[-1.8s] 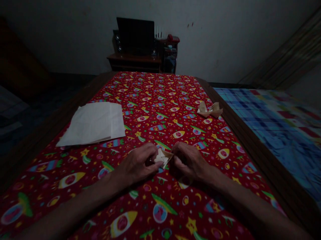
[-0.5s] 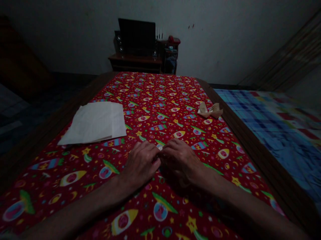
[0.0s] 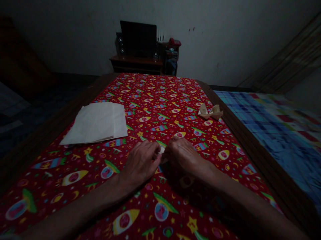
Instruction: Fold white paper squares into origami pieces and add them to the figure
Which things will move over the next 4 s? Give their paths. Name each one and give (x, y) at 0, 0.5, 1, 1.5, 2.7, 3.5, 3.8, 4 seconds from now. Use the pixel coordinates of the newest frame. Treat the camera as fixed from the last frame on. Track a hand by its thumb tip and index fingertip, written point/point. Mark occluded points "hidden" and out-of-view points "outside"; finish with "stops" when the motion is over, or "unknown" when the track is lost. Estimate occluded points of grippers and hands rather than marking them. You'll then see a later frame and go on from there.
folded paper origami piece: (162, 153) (162, 153) (162, 152) (161, 153) (156, 149) (158, 150) (163, 152) (164, 152)
left hand: (158, 154)/(158, 155) (160, 155)/(158, 156) (160, 154)/(158, 157) (159, 151)/(158, 154) (154, 146)/(157, 148) (153, 147)/(158, 146) (158, 148)/(161, 147) (165, 153)/(164, 149)
right hand: (169, 152)/(170, 157) (169, 154)/(170, 157) (170, 154)/(169, 157) (165, 154)/(167, 157) (158, 152)/(155, 153) (162, 154)/(162, 150) (170, 151)/(167, 143) (178, 153)/(176, 155)

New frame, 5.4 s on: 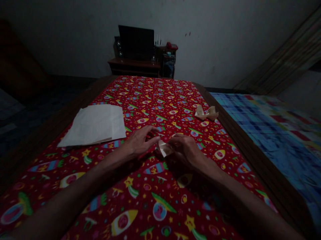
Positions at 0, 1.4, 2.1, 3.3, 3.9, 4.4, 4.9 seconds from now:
folded paper origami piece: (164, 148) (167, 140) (168, 140) (172, 129) (172, 138) (170, 134) (197, 113)
left hand: (160, 137)/(159, 133) (163, 142)/(164, 140) (166, 145)/(166, 141) (166, 136)/(173, 132) (173, 139)/(176, 143) (172, 137)/(175, 140) (168, 136)/(170, 134)
right hand: (170, 147)/(168, 149) (173, 142)/(169, 140) (172, 145)/(166, 149) (174, 133)/(174, 143) (176, 142)/(176, 146) (177, 137)/(174, 142) (202, 112)/(201, 118)

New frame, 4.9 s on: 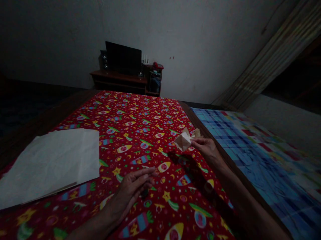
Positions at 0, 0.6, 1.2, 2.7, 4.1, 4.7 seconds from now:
folded paper origami piece: (183, 141) (162, 166) (161, 170) (159, 165) (154, 168) (154, 181)
left hand: (152, 176)/(155, 170) (154, 168)/(163, 166) (155, 174)/(158, 171) (154, 171)/(155, 165) (150, 167)/(156, 164) (150, 170)/(156, 169)
right hand: (189, 141)/(187, 145) (168, 161)/(167, 166) (166, 164)/(165, 169) (163, 166)/(161, 171) (162, 165)/(160, 167) (156, 174)/(157, 171)

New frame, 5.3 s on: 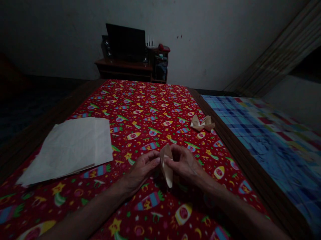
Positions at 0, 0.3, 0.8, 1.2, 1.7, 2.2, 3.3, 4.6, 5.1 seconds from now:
folded paper origami piece: (167, 165) (166, 165) (166, 167) (164, 159) (163, 153) (162, 153) (165, 154) (159, 157) (157, 159)
left hand: (163, 159)/(166, 158) (162, 158)/(167, 157) (163, 160)/(165, 162) (159, 156)/(163, 151) (161, 157)/(164, 157) (160, 159)/(162, 160) (161, 158)/(161, 156) (156, 153)/(156, 158) (161, 158)/(160, 159)
right hand: (164, 161)/(164, 157) (163, 158)/(163, 159) (164, 159)/(163, 162) (164, 160)/(166, 159) (168, 158)/(166, 164) (169, 158)/(167, 161) (172, 157)/(168, 159) (162, 163)/(166, 169) (161, 167)/(166, 174)

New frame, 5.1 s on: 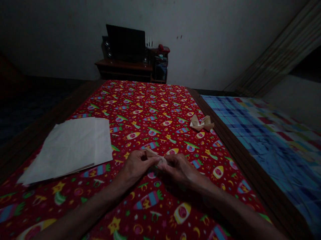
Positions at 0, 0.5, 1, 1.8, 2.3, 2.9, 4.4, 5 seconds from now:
left hand: (160, 157)/(159, 159) (159, 162)/(159, 159) (157, 159)/(160, 156) (149, 155)/(153, 148) (154, 156)/(155, 149) (154, 155)/(154, 151) (155, 161)/(158, 160) (161, 157)/(159, 155)
right hand: (160, 167)/(165, 173) (164, 166)/(173, 171) (165, 163)/(172, 170) (169, 161)/(174, 168) (167, 161)/(175, 168) (170, 161)/(176, 166) (169, 163)/(166, 163) (168, 156)/(166, 160)

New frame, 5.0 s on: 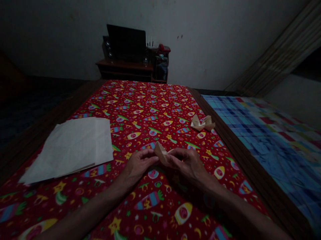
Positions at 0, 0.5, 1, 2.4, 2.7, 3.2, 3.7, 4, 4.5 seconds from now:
folded paper origami piece: (162, 155) (163, 153) (164, 153) (165, 158) (161, 156) (163, 159) (163, 160) (163, 164) (171, 153)
left hand: (161, 158)/(160, 155) (160, 157)/(159, 154) (160, 157)/(159, 154) (161, 162)/(169, 160) (159, 155)/(164, 160) (161, 155)/(166, 163) (157, 155)/(162, 152) (158, 158)/(164, 155) (156, 156)/(162, 151)
right hand: (169, 157)/(167, 161) (170, 156)/(167, 159) (170, 156)/(166, 159) (168, 162)/(170, 172) (167, 165)/(160, 161) (168, 163)/(163, 165) (171, 165)/(170, 171) (170, 167)/(167, 172) (178, 156)/(175, 161)

